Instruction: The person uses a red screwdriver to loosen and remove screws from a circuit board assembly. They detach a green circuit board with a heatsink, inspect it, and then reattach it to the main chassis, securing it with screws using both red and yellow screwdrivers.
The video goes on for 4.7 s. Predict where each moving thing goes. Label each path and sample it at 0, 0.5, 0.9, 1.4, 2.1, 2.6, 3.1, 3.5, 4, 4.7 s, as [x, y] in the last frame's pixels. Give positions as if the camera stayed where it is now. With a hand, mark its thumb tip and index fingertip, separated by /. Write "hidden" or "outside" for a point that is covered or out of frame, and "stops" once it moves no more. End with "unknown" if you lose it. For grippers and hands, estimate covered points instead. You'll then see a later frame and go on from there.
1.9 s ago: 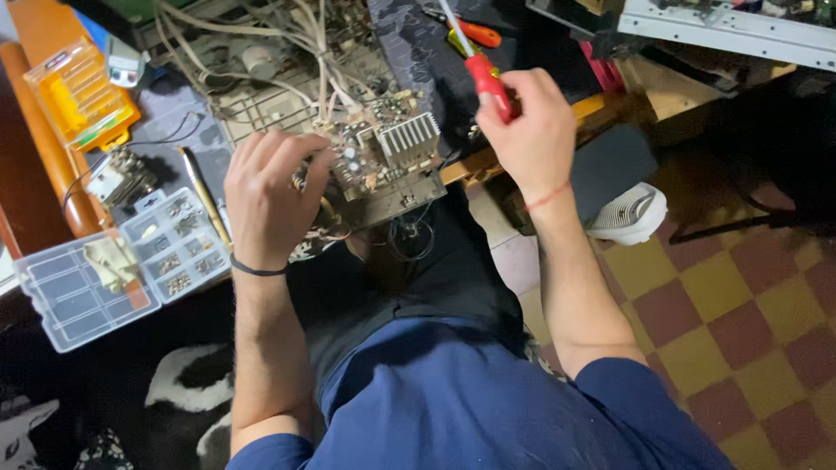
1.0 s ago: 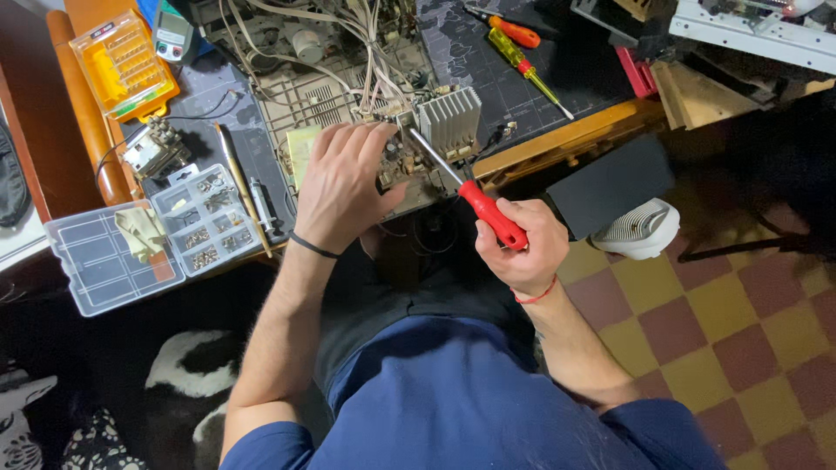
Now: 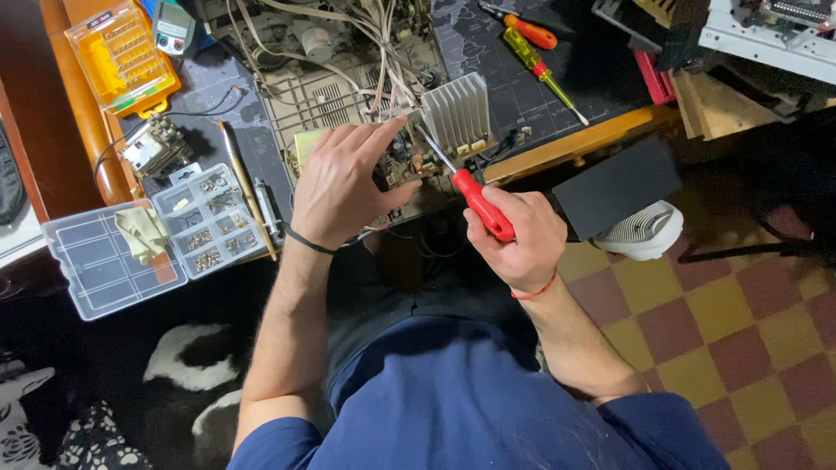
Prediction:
red-handled screwdriver: [465, 181] [463, 174] [458, 173] [433, 180] [432, 176] [431, 170] [432, 171] [430, 175] [433, 186] [438, 189]
right hand: [468, 209]/[486, 190] [464, 198]/[497, 178] [462, 201]/[492, 179] [427, 209]/[433, 192] [417, 227]/[421, 226] [426, 213]/[405, 219] [437, 225]/[423, 227] [433, 222]/[426, 217] [439, 222]/[441, 224] [439, 225]/[440, 220]

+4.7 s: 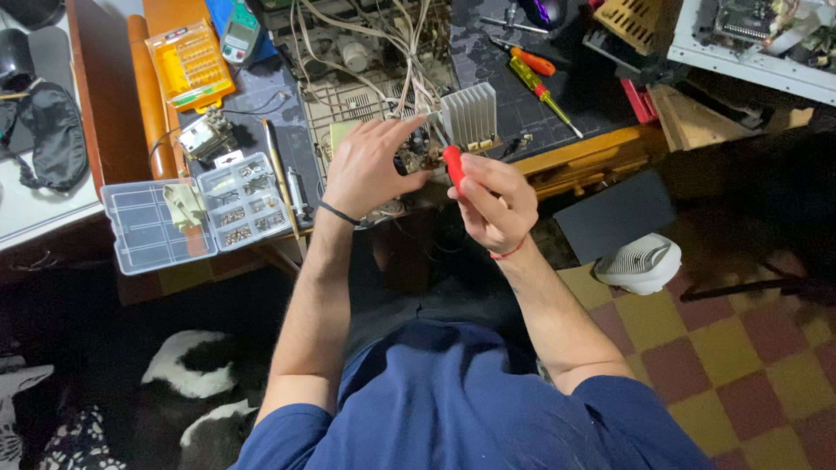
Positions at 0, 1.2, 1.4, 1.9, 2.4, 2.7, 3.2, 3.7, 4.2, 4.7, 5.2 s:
right hand: [451, 190]/[453, 184] [458, 201]/[448, 203] [446, 203]/[454, 206] [466, 204]/[459, 191] [463, 189]/[461, 183] [453, 188]/[456, 194] [455, 189]/[458, 193] [453, 190]/[460, 196] [462, 192]/[462, 185] [463, 201]/[461, 193] [464, 202]/[460, 201]

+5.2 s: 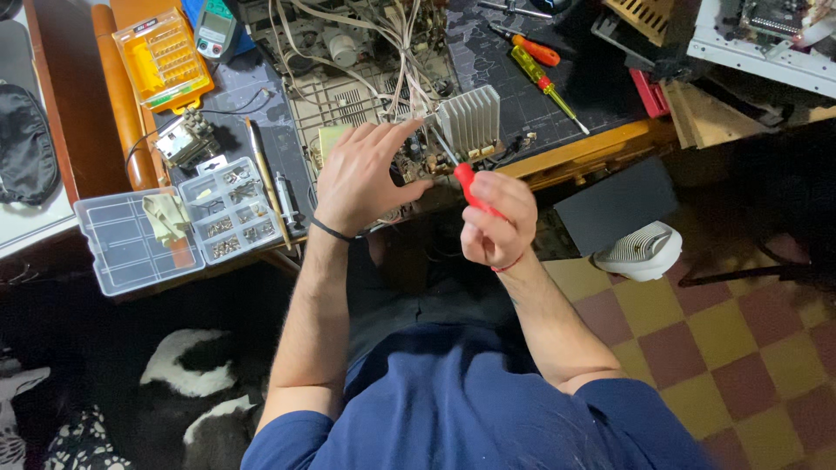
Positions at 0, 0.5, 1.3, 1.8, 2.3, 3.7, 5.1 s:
right hand: [465, 216]/[460, 215] [459, 213]/[448, 215] [460, 209]/[468, 210] [468, 217]/[455, 210] [456, 221]/[475, 187] [474, 204]/[480, 198] [459, 209]/[473, 209]

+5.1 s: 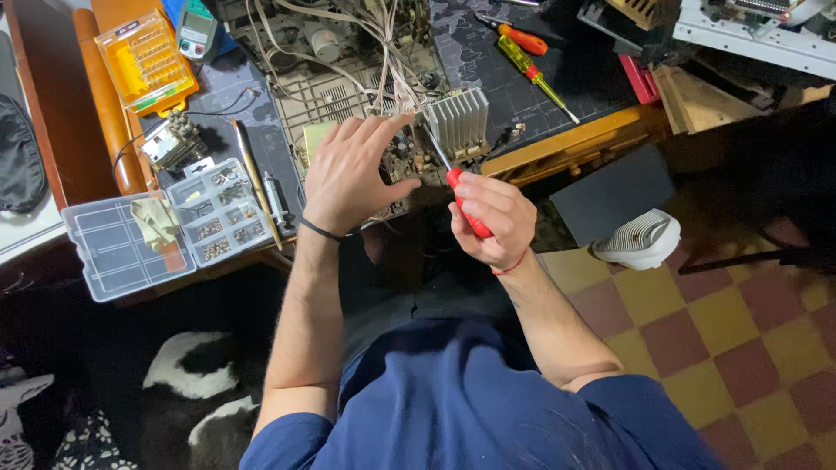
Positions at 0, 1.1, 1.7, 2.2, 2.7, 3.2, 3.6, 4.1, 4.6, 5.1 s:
red-handled screwdriver: [455, 178] [471, 166] [482, 143] [493, 127] [454, 138] [412, 161] [382, 173] [361, 181] [356, 187] [355, 187]
small metal screw: hidden hidden [390, 118] [382, 134] [342, 166] [329, 176] [307, 187] [208, 222] [225, 225] [221, 229]
left hand: [410, 187]/[410, 116] [407, 201]/[395, 102] [406, 136]/[390, 103] [377, 140]/[384, 128] [340, 177]/[342, 151] [329, 184]/[313, 167] [303, 191]/[303, 183] [212, 224]/[194, 217] [228, 229]/[219, 225] [218, 232]/[216, 231]
right hand: [447, 204]/[461, 204] [477, 191]/[509, 186] [510, 157]/[549, 141] [549, 130]/[549, 117] [489, 149]/[507, 137] [421, 183]/[457, 174] [396, 196]/[426, 184] [372, 203]/[397, 189] [373, 211]/[399, 192] [372, 212]/[400, 192]

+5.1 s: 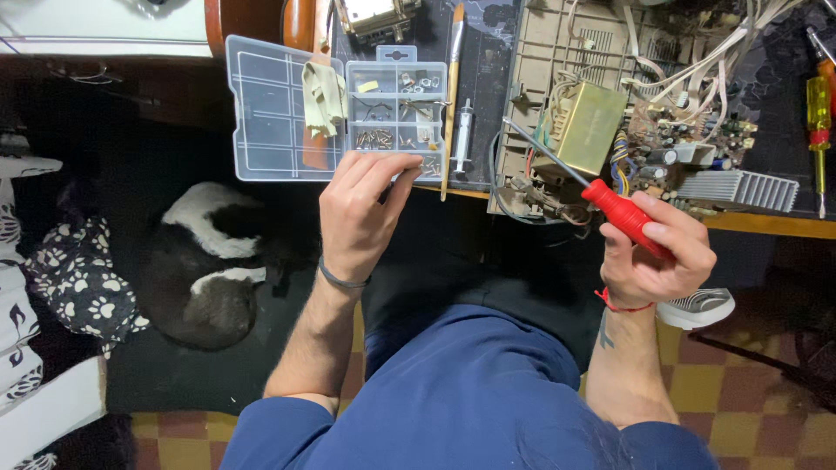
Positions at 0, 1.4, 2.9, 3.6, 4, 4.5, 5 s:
red-handled screwdriver: [597, 192] [615, 188] [806, 226] [786, 217] stops
left hand: [415, 165]/[417, 165] [397, 153]/[406, 131] [661, 163]/[677, 145] stops
right hand: [607, 233]/[661, 233] [625, 224]/[680, 228] [822, 270]/[833, 268] [795, 262]/[818, 260] [788, 263]/[808, 260] stops

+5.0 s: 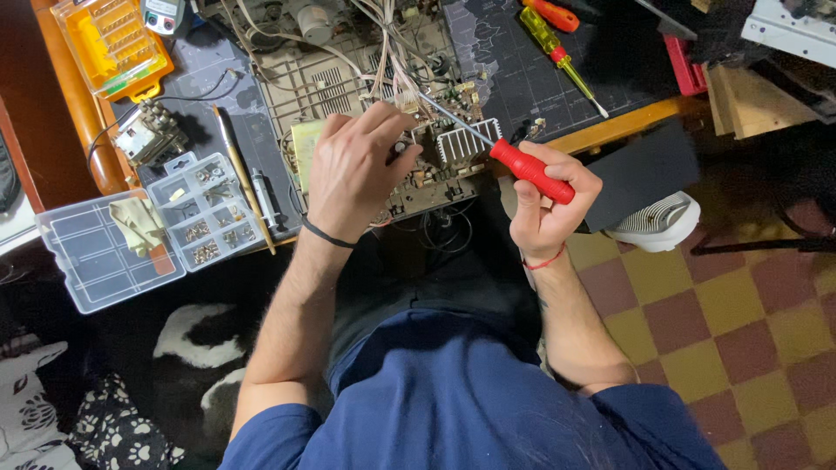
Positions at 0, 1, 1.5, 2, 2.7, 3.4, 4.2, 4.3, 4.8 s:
red-handled screwdriver: [502, 151] [514, 126] [506, 141] [511, 142] [511, 128] [465, 121] stops
left hand: [417, 150]/[408, 132] [418, 146]/[411, 138] [408, 152]/[409, 140] [408, 155]/[410, 147] [409, 142]/[404, 126] [403, 152]/[404, 133] [412, 130]/[408, 138] [408, 123]/[407, 139] [405, 122]/[404, 137]
right hand: [522, 184]/[549, 172] [558, 149]/[555, 130] [551, 166]/[547, 142] [552, 164]/[548, 144] [538, 163]/[561, 142] [460, 151]/[504, 140] stops

